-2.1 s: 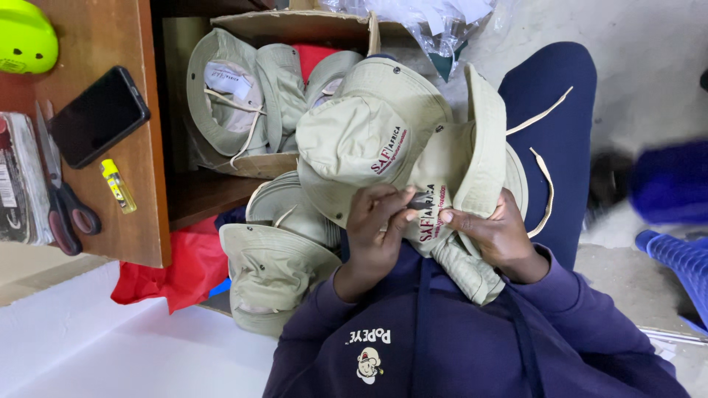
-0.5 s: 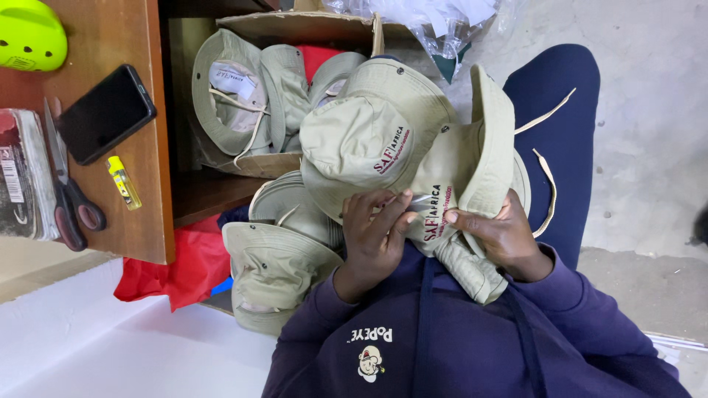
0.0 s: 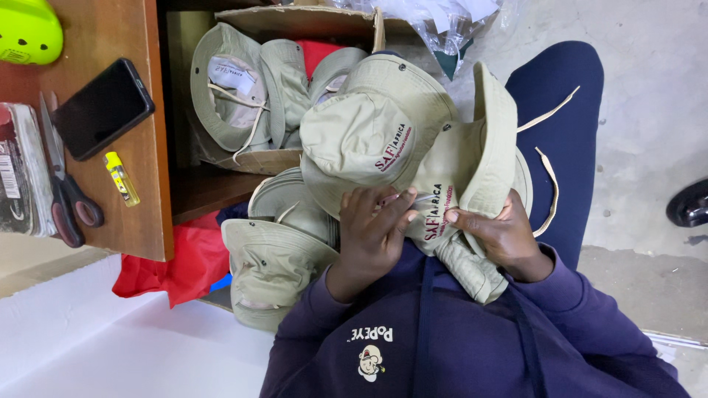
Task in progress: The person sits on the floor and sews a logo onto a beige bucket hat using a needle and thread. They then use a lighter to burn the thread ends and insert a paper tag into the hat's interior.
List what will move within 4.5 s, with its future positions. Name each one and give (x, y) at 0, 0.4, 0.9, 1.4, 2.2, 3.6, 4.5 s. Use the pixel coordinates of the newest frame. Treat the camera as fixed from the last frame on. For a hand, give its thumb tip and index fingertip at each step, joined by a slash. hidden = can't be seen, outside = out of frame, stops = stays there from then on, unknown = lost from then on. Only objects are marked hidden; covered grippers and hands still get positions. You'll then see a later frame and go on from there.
left hand: (415, 213)/(417, 191) (414, 209)/(416, 190) (415, 204)/(418, 189) (417, 202)/(417, 188) (417, 204)/(413, 182) (418, 204)/(419, 182) (420, 198)/(420, 186)

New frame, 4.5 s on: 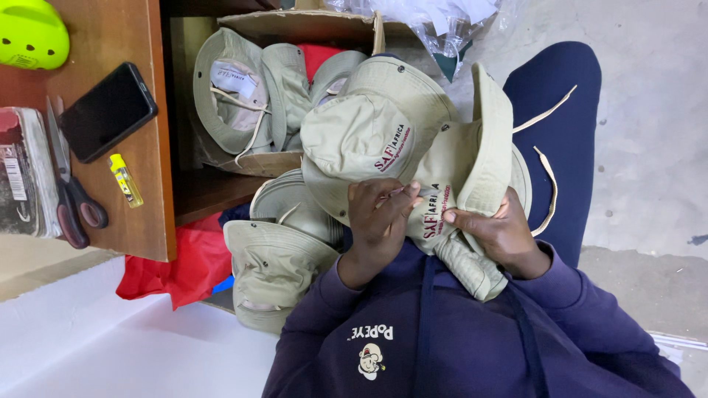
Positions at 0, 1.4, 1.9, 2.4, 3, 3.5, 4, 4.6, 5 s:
pink thread snips: (406, 191) (413, 193) (409, 191) (414, 212) (418, 209) stops
left hand: (419, 197)/(419, 185) (414, 197)/(415, 183) (414, 195)/(417, 185) (426, 218)/(420, 197) (427, 216)/(427, 195) (427, 217)/(426, 197) (429, 216)/(430, 196) (424, 211)/(425, 198) (421, 201)/(420, 186)
right hand: (440, 218)/(443, 190) (440, 221)/(441, 189) (439, 219)/(443, 192) (463, 192)/(470, 167) (462, 192)/(467, 168) (459, 193)/(464, 168) (455, 194)/(463, 168) stops

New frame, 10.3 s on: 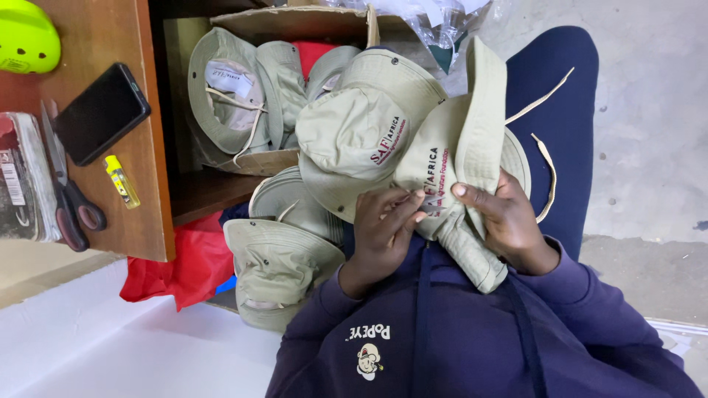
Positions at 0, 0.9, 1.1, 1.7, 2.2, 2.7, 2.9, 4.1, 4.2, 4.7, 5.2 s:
pink thread snips: (420, 203) (415, 203) (414, 203) (427, 205) (422, 199) (415, 201) (368, 183) hidden hidden (377, 186) (389, 191)
left hand: (421, 213)/(424, 191) (419, 212)/(422, 193) (418, 211)/(421, 191) (426, 216)/(431, 195) (423, 211)/(423, 193) (415, 201)/(419, 190) (359, 173)/(374, 189) (356, 167)/(347, 133) (429, 221)/(445, 194) (375, 178)/(400, 148) (409, 183)/(408, 163)
right hand: (447, 187)/(448, 168) (448, 186)/(449, 168) (450, 186)/(449, 169) (447, 186)/(448, 164) (450, 188)/(447, 166) (449, 190)/(447, 167) (450, 191)/(451, 164) (472, 172)/(456, 153) (474, 166)/(459, 148) (489, 171)/(475, 149) (480, 174)/(464, 155)

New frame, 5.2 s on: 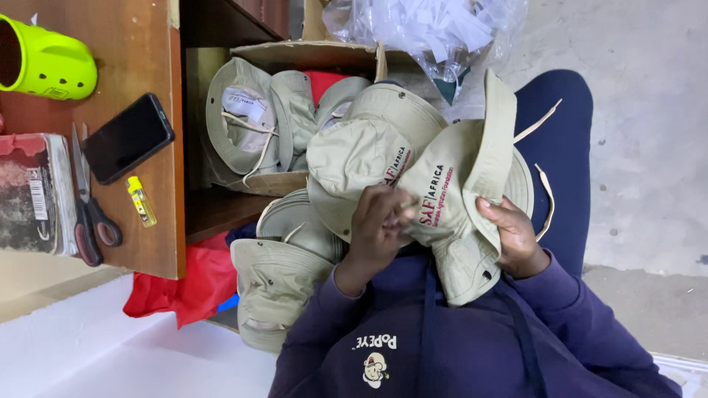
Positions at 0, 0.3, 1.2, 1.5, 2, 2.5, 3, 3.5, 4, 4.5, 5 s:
beige bucket hat: (466, 188) (469, 189) (465, 188) (463, 186) (488, 190) (485, 179) (498, 175) (493, 179) stops
pink thread snips: (394, 219) (394, 221) (395, 226) (395, 228) (148, 226) (135, 226) (121, 225) stops
yellow lighter: (140, 201) (140, 201) (140, 201) (140, 201) (140, 201) (140, 186) (406, 216) (420, 217) (420, 218) (412, 215) (410, 216)
left hand: (412, 211)/(412, 193) (411, 212)/(417, 189) (411, 233)/(395, 188) (393, 223)/(406, 206) (160, 205)/(149, 220) (148, 197)/(132, 191) (419, 229)/(413, 211) (418, 198)/(435, 224) (416, 201)/(427, 228) (398, 201)/(414, 227) (401, 200)/(417, 225)
right hand: (480, 203)/(465, 185) (484, 204)/(469, 187) (485, 204)/(467, 186) (479, 203)/(466, 202) (514, 216)/(515, 217) (485, 220)/(485, 183) (463, 222)/(462, 213) (485, 233)/(484, 212) (473, 234)/(472, 232) (466, 239)/(468, 251) (460, 246)/(462, 257)

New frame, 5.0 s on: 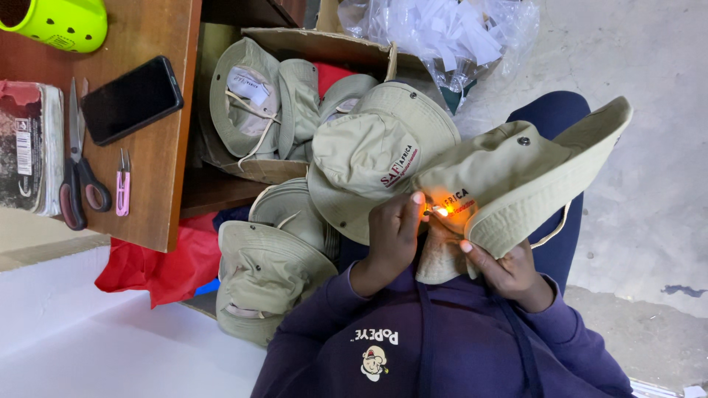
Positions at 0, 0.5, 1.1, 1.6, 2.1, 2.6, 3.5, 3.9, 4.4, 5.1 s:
beige bucket hat: (507, 186) (503, 189) (501, 188) (500, 185) (502, 183) (505, 179) (579, 128) (476, 155) (480, 160) (475, 152)
yellow lighter: (425, 208) (426, 206) (420, 202) (432, 207) (434, 210) (433, 217) (141, 162) (148, 168) stops
white paper tag: hidden hidden hidden hidden hidden hidden hidden (476, 211) (496, 212) (481, 189)
left hand: (417, 192)/(427, 219) (416, 188)/(426, 216) (416, 188)/(417, 214) (425, 191)/(423, 216) (431, 195)/(427, 218) (434, 204)/(434, 231) (148, 163)/(120, 150) (404, 188)/(418, 176) (495, 199)/(488, 201) (455, 204)/(462, 178)
right hand: (466, 244)/(467, 255) (457, 250)/(457, 241) (459, 243)/(460, 243) (461, 237)/(462, 242) (471, 234)/(474, 241) (489, 232)/(492, 220) (562, 207)/(572, 205) (475, 254)/(469, 250) (503, 235)/(498, 230) (481, 190)/(493, 171)

